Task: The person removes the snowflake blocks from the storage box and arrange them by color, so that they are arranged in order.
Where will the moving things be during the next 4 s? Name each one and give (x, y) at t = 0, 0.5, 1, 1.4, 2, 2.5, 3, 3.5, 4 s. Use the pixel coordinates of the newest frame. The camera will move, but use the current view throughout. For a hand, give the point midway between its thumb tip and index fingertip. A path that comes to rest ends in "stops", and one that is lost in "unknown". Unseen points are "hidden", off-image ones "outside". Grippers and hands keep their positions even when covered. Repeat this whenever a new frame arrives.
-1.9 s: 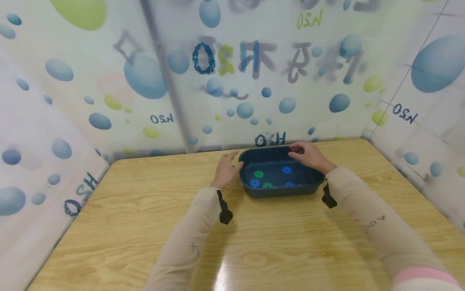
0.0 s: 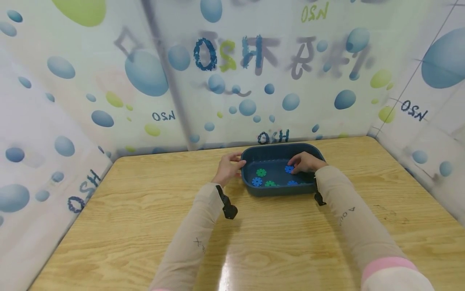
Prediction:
blue snowflake block: (289, 169) (290, 169) (288, 168) (283, 169) (261, 196) (251, 214) (248, 215) stops
right hand: (287, 169) (289, 170) (286, 164) (279, 165) (257, 193) (248, 211) (243, 211) (239, 210) (243, 209)

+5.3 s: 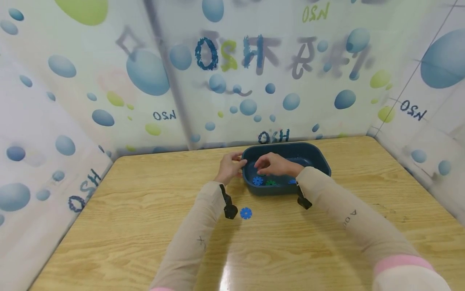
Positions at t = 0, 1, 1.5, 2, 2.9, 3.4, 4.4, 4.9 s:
blue snowflake block: (257, 181) (256, 181) (256, 182) (259, 180) (265, 179) (261, 205) (260, 213) (261, 214)
right hand: (254, 171) (253, 180) (254, 181) (257, 177) (260, 175) (256, 201) (256, 210) (257, 210)

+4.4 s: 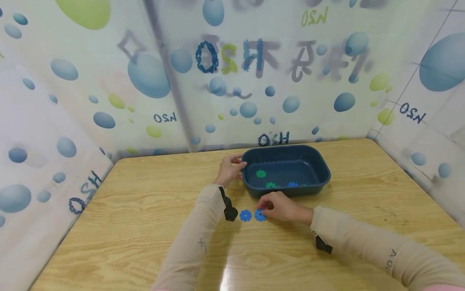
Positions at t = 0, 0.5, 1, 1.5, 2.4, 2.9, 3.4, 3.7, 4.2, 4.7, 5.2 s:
right hand: (255, 212) (257, 212) (266, 184) (276, 168) (279, 182) (281, 185) (282, 186) (283, 182) (285, 176) (288, 183) (287, 178)

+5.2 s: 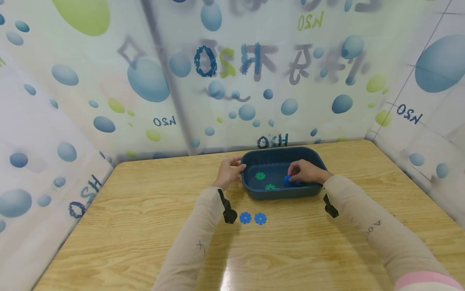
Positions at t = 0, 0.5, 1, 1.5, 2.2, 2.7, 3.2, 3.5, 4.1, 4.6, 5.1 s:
blue snowflake block: (288, 180) (286, 173) (284, 172) (277, 187) (275, 215) stops
right hand: (286, 180) (283, 171) (280, 169) (272, 185) (270, 212) (270, 213) (269, 214) (269, 214) (274, 207) (282, 175) (287, 172)

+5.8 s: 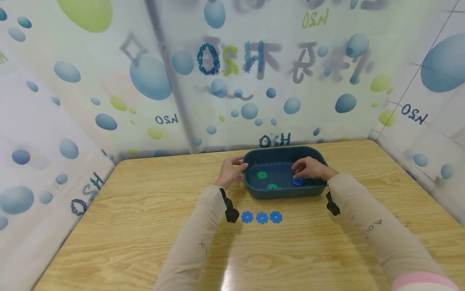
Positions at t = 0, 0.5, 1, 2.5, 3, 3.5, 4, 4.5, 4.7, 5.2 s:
blue snowflake block: (298, 181) (298, 181) (292, 180) (287, 175) (291, 173) (294, 195) (293, 217) stops
right hand: (290, 174) (290, 177) (289, 180) (285, 171) (288, 169) (291, 192) (289, 214) (286, 213) stops

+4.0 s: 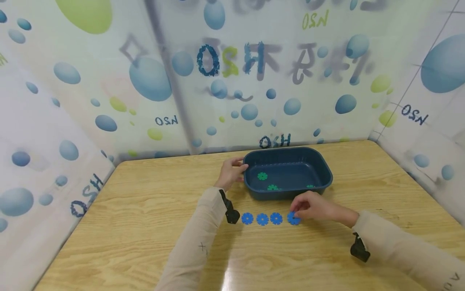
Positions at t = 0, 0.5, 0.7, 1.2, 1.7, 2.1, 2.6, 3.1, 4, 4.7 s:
right hand: (289, 215) (286, 214) (287, 214) (288, 211) (289, 183) (283, 174) (283, 182) (283, 187) (275, 186) (268, 183)

